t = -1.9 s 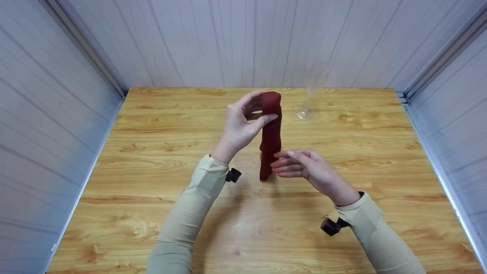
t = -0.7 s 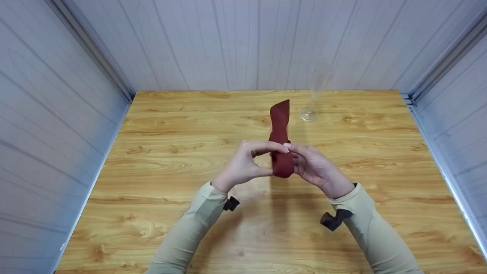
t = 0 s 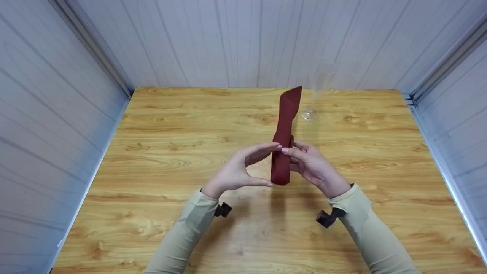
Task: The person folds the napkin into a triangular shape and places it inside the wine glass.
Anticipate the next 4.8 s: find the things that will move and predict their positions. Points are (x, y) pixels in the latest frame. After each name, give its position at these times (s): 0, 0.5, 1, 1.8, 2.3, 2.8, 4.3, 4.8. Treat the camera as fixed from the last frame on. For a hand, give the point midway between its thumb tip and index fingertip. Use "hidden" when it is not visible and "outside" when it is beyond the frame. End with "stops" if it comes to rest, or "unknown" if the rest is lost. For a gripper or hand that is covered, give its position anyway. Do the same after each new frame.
dark red rolled cloth napkin: (284, 135) (280, 134) (279, 131) (277, 132) (277, 135) (276, 132) (270, 113) (272, 109)
left hand: (272, 162) (269, 148) (272, 145) (271, 144) (272, 147) (272, 143) (266, 130) (267, 126)
right hand: (279, 145) (275, 149) (272, 153) (278, 145) (280, 141) (281, 139) (301, 155) (312, 128)

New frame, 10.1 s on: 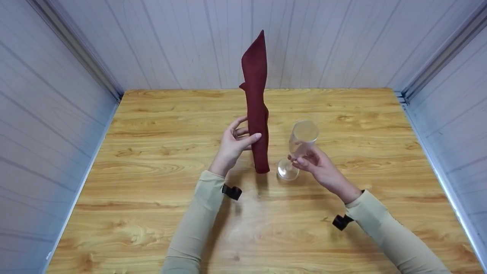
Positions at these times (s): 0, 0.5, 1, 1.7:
clear stemmed wine glass: (299, 148) (281, 177) (272, 186) (275, 182)
right hand: (293, 151) (278, 179) (268, 189) (270, 186)

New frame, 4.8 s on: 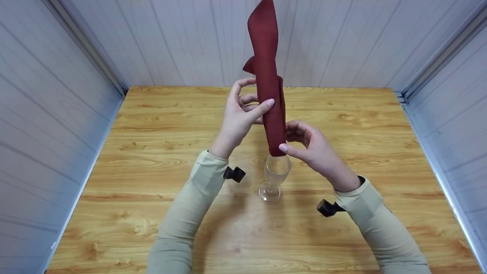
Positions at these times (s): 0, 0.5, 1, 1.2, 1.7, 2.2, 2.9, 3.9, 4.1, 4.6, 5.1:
dark red rolled cloth napkin: (268, 82) (269, 93) (270, 102) (269, 104) (270, 109) (273, 115) (277, 114) (274, 115) (275, 104) (278, 92) (275, 91)
clear stemmed wine glass: (275, 175) (275, 175) (275, 175) (275, 175) (275, 175) (275, 175) (275, 175) (275, 177) (275, 163) (276, 149) (275, 147)
left hand: (263, 90) (262, 94) (263, 103) (264, 105) (264, 110) (267, 119) (270, 130) (270, 138) (270, 127) (272, 108) (270, 105)
right hand: (276, 136) (277, 141) (278, 149) (278, 151) (278, 155) (277, 161) (277, 157) (279, 160) (278, 148) (279, 130) (281, 113)

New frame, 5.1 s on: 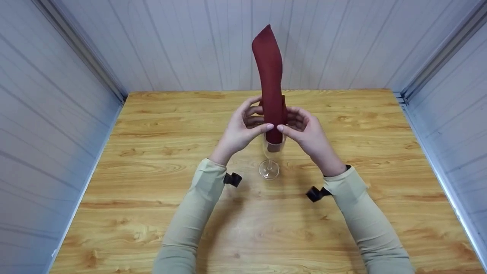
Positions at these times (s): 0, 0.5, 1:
left hand: (267, 110) (267, 99) (266, 103)

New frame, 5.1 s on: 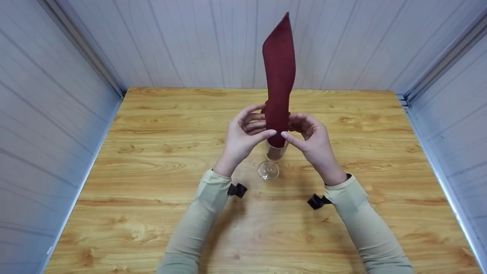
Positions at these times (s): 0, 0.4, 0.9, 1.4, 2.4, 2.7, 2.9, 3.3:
right hand: (283, 125) (281, 120) (281, 124) (281, 127) (280, 119) (279, 120) (286, 113) (309, 83)

